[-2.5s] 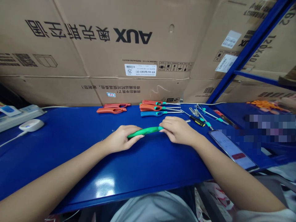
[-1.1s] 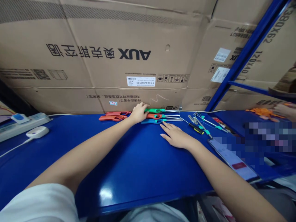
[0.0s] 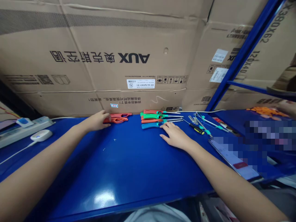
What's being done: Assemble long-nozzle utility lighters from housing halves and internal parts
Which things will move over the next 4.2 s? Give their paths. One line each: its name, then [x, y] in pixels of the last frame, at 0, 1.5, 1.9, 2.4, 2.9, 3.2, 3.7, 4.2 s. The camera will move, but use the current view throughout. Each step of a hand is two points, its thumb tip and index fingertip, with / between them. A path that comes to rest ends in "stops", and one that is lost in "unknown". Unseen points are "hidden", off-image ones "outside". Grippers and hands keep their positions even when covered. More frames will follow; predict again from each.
red lighter housing half: [116, 121] [153, 143] [151, 141] [153, 151] [154, 148] [156, 147] [156, 148] [152, 146]
red lighter housing half: [116, 119] [153, 141] [153, 135] [150, 138] [154, 138] [154, 138] [149, 137] [149, 137]
left hand: [110, 124]/[110, 120] [148, 147]/[149, 141] [147, 144]/[147, 132] [146, 141]/[147, 136] [146, 149]/[153, 146] [147, 145]/[151, 145] [150, 153]/[159, 145] [148, 150]/[154, 146]
right hand: [161, 135]/[160, 128] [160, 146]/[158, 141] [162, 132]/[158, 131] [161, 146]/[158, 141] [161, 141]/[161, 142] [163, 135]/[163, 136] [199, 126]/[202, 123] unknown

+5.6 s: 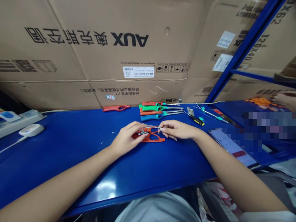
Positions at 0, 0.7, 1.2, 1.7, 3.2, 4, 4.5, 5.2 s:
metal nozzle tube with teal collar and wire: [163, 129] [163, 137] [165, 136] [165, 138] [169, 137] [171, 137] [169, 138] [168, 140]
left hand: [147, 135]/[149, 129] [147, 135]/[149, 132] [146, 134]/[149, 132] [144, 136]/[148, 136] [146, 139]/[149, 139] stops
right hand: [159, 131]/[160, 133] [162, 139]/[163, 139] [163, 139]/[165, 137] [166, 139]/[164, 139] [163, 139]/[162, 139] [158, 139]/[158, 139] [158, 139]/[159, 140] [158, 145]/[159, 144]

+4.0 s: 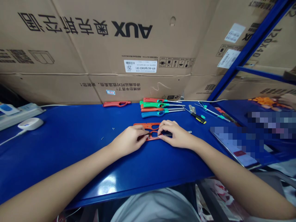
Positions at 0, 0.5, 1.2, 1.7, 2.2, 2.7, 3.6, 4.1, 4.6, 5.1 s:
metal nozzle tube with teal collar and wire: [172, 134] [170, 135] [170, 138] [171, 137] [185, 134] [187, 134] [182, 135] stops
small teal plastic trigger: hidden hidden hidden hidden hidden hidden hidden [206, 108] [170, 118] [155, 133]
right hand: [159, 136]/[159, 136] [158, 136]/[159, 137] [159, 142]/[160, 141] [157, 136]/[157, 137] [155, 135]/[153, 136] [155, 134]/[154, 135] [200, 116]/[199, 116] [200, 110]/[199, 107] [170, 117]/[172, 117] [157, 130]/[156, 129]

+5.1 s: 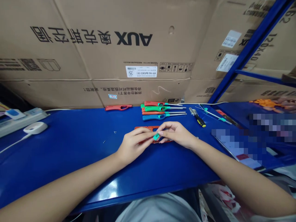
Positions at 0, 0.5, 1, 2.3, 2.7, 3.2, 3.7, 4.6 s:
metal nozzle tube with teal collar and wire: [197, 138] [197, 138] [197, 138] [191, 133] [190, 132] [191, 133] [192, 134] [187, 132]
right hand: [158, 133]/[157, 133] [158, 139]/[151, 134] [158, 138]/[157, 136] [162, 141]/[164, 144] stops

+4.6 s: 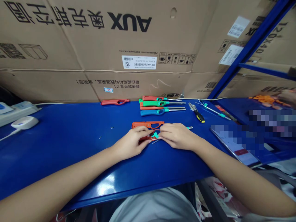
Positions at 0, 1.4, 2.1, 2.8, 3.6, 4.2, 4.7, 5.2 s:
metal nozzle tube with teal collar and wire: [188, 128] hidden hidden [194, 131] stops
clear fuel cartridge: hidden hidden hidden hidden hidden hidden [200, 109] [173, 108]
left hand: [151, 140]/[157, 133] [153, 140]/[154, 139] [151, 142]/[156, 138] [152, 141]/[157, 138] [151, 143]/[156, 139] [151, 143]/[156, 140] [150, 143]/[156, 140] [152, 136]/[155, 125]
right hand: [160, 137]/[162, 138] [156, 144]/[156, 138] [161, 139]/[159, 134] [171, 122]/[166, 122] [197, 110]/[195, 110] [202, 110]/[202, 109] [200, 110]/[202, 112] [173, 108]/[172, 111]

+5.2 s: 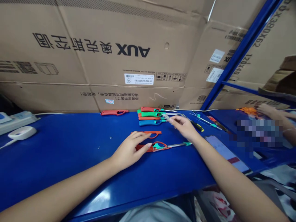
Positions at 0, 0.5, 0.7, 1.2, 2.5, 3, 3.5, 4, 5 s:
clear fuel cartridge: [169, 118] [149, 138] [143, 137] [142, 140] [146, 145] [146, 145] [146, 145] [146, 145] [146, 142]
left hand: [151, 145]/[153, 135] [151, 142]/[153, 140] [150, 139]/[147, 139] [149, 139]/[150, 140] [151, 146]/[153, 143] [151, 147]/[153, 143] [151, 147]/[154, 144] [152, 147]/[154, 144] [151, 144]/[153, 142]
right hand: [169, 119]/[169, 121] [153, 145]/[151, 147] [156, 150]/[155, 147] [157, 149]/[158, 148] [156, 146]/[157, 146] [156, 145]/[157, 146] [155, 145]/[156, 146] [154, 144]/[155, 147] [154, 142]/[155, 144]

